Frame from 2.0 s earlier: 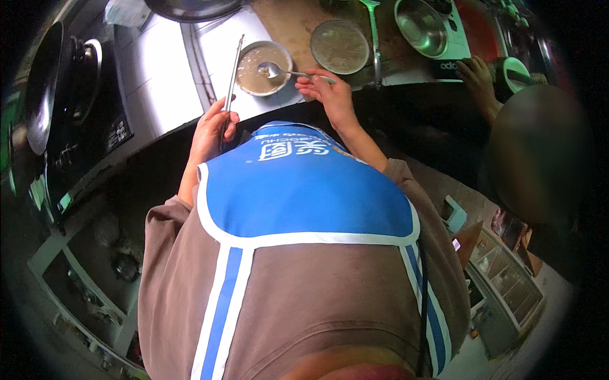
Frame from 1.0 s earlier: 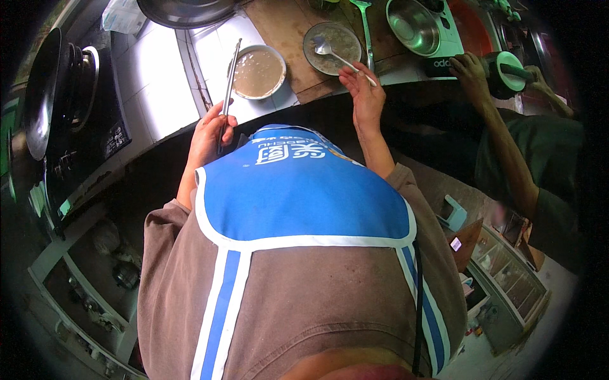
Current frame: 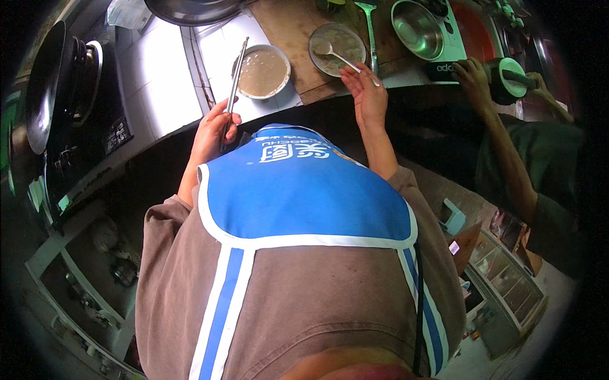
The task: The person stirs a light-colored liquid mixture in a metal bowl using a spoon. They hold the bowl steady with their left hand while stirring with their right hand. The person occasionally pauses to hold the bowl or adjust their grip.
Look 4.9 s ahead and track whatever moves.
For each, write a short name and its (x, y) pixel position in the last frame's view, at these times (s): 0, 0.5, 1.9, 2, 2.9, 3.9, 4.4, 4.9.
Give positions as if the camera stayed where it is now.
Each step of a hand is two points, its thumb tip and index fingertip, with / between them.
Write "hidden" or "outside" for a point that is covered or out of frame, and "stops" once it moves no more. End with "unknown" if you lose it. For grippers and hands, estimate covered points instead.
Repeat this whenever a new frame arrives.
metal spoon: (346, 62) (301, 78) (378, 60) (374, 56) (353, 56) (365, 35) (364, 44) (364, 46)
pair of metal chopsticks: (233, 91) (229, 100) (270, 84) (281, 86) (292, 81) (301, 69) stops
left hand: (228, 113)/(237, 99) (225, 117)/(234, 103) (258, 103)/(266, 87) (269, 98)/(278, 86) (282, 87)/(290, 78) (295, 76)/(299, 67) stops
right hand: (364, 71)/(356, 64) (323, 79)/(311, 76) (399, 67)/(390, 61) (392, 65)/(386, 60) (364, 64)/(360, 56) (381, 32)/(369, 30) (376, 41)/(368, 40) (375, 50)/(369, 46)

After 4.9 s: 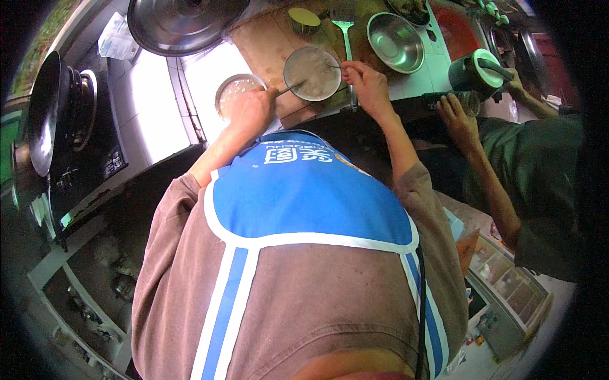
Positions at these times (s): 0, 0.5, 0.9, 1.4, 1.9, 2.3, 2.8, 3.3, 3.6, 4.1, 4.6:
metal spoon: (339, 67) (334, 53) (343, 66) (326, 64) (343, 67) (337, 81) (337, 82) (339, 91) (341, 87) (343, 74) (332, 92)
right hand: (349, 70)/(345, 66) (343, 52)/(339, 50) (353, 62)/(349, 62) (338, 66)/(333, 61) (354, 65)/(353, 63) (344, 83)/(344, 80) (352, 76)/(348, 78) (349, 85)/(348, 87) (349, 82)/(348, 83) (351, 70)/(353, 69) (336, 88)/(339, 89)

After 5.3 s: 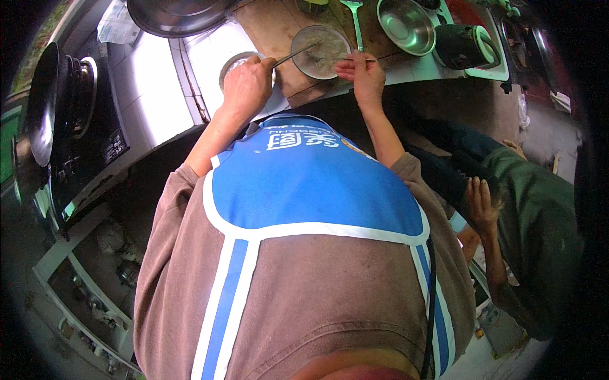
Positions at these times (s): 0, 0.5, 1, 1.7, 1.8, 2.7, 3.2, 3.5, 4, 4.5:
metal spoon: (349, 59) (341, 71) (351, 73) (330, 54) (331, 47) (355, 49) (344, 44) (344, 40) (358, 42) (338, 42)
right hand: (356, 52)/(349, 59) (347, 65)/(339, 70) (361, 73)/(357, 74) (335, 55)/(329, 49) (338, 48)/(333, 43) (364, 41)/(361, 44) (352, 45)/(349, 41) (355, 40)/(350, 35) (365, 40)/(361, 39) (346, 43)/(343, 38)

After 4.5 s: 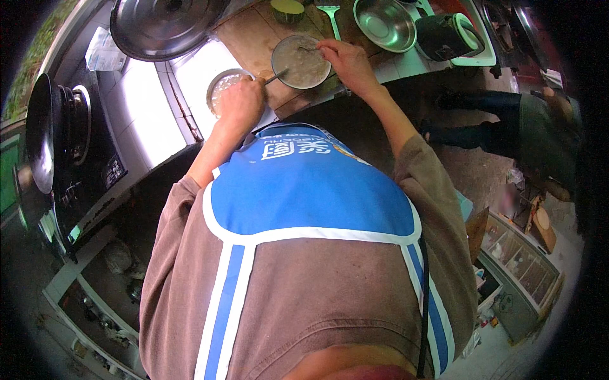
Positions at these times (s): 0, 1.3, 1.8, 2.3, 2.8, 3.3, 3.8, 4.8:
metal spoon: (317, 49) (302, 51) (330, 39) (336, 59) (332, 45) (330, 64) (324, 49) (325, 53)
right hand: (325, 49)/(322, 45) (306, 49)/(303, 44) (336, 32)/(336, 29) (341, 51)/(340, 52) (342, 39)/(342, 36) (341, 66)/(338, 60) (334, 53)/(330, 46) (331, 54)/(329, 50)

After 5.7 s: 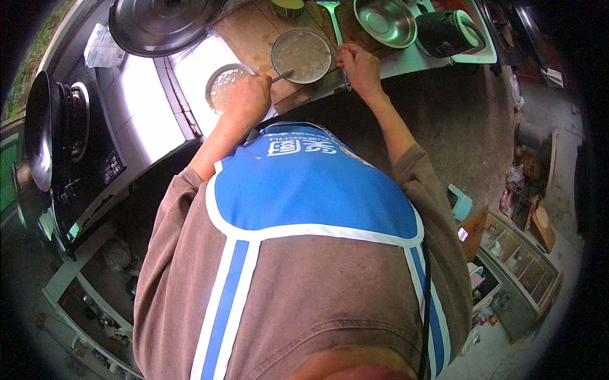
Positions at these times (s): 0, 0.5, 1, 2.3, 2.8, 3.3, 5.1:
metal spoon: (336, 51) (305, 48) (323, 35) (297, 53) (321, 33) (336, 50) (334, 48)
right hand: (343, 50)/(341, 49) (312, 50)/(308, 43) (334, 31)/(330, 29) (303, 50)/(298, 45) (328, 28)/(325, 26) (345, 44)/(341, 45) (343, 42)/(339, 44)

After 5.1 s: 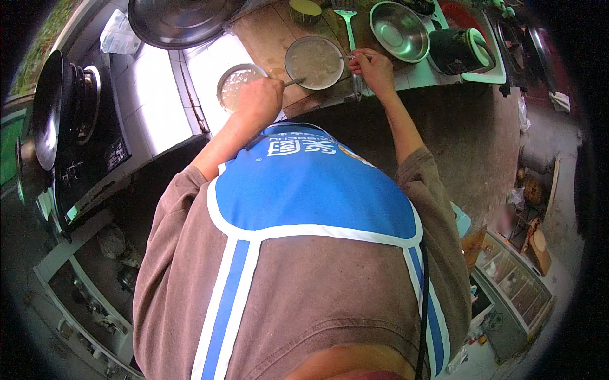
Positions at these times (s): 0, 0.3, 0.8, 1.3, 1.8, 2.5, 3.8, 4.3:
metal spoon: (347, 57) (327, 57) (300, 63) (317, 52) (333, 53) (331, 63) (344, 58) (327, 47)
right hand: (356, 52)/(352, 54) (334, 61)/(332, 55) (308, 74)/(306, 66) (323, 52)/(322, 47) (340, 52)/(340, 49) (339, 62)/(336, 61) (351, 57)/(348, 55) (334, 50)/(333, 44)

